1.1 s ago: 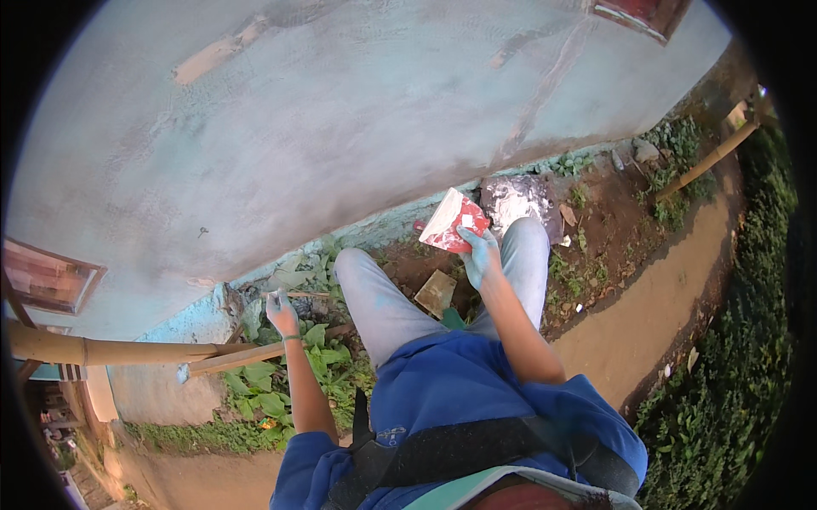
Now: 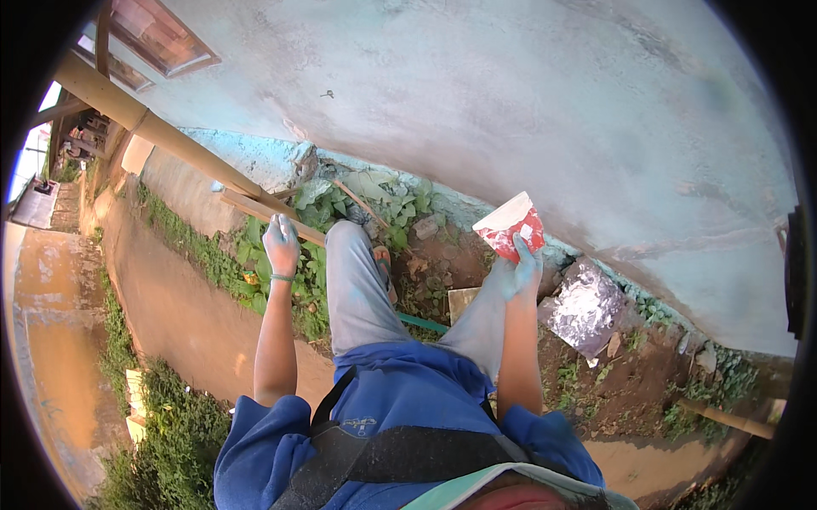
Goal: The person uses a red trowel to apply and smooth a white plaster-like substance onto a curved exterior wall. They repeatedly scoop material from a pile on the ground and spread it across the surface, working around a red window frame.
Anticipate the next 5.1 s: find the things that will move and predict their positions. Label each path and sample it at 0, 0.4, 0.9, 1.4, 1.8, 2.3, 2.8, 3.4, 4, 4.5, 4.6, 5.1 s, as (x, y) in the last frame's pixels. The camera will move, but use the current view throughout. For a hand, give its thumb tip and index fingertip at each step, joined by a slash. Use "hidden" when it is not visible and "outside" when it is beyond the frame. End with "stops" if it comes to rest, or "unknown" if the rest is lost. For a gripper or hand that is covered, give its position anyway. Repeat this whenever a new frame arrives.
red plastic trowel: (511, 227) (519, 144) outside outside outside outside outside outside outside outside outside outside
left hand: (283, 215)/(287, 224) (194, 122)/(188, 113) (192, 116)/(181, 111) (194, 116)/(184, 110) (199, 108)/(188, 109) stops
right hand: (518, 237)/(525, 225) (516, 155)/(523, 146) (487, 14)/outside outside (460, 15)/outside outside outside outside (441, 5)/outside (441, 3)/outside (436, 3)/outside (447, 11)/outside

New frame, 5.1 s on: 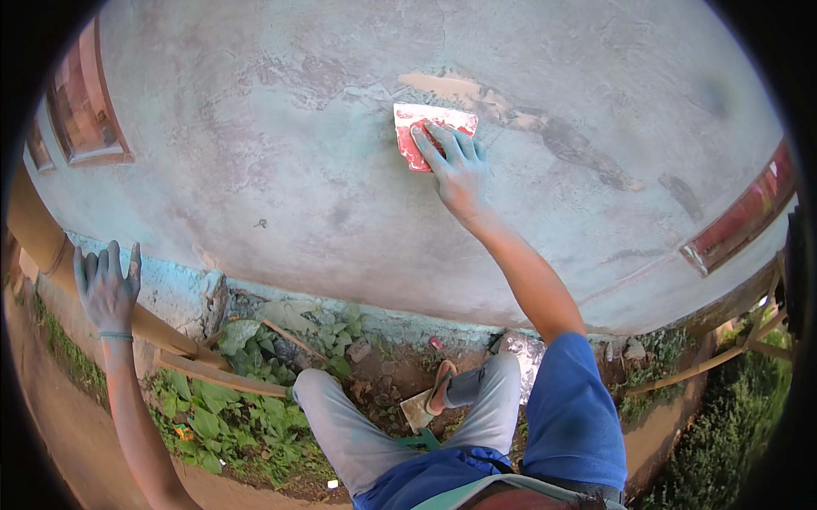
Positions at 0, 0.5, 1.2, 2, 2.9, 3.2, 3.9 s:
red plastic trowel: (431, 135) (464, 123) (484, 145) (483, 142) (517, 154) (489, 141) (480, 129)
right hand: (439, 153)/(419, 126) (460, 146)/(448, 119) (481, 164)/(471, 137) (479, 164)/(470, 138) (512, 172)/(506, 148) (484, 162)/(475, 138) (474, 154)/(464, 125)

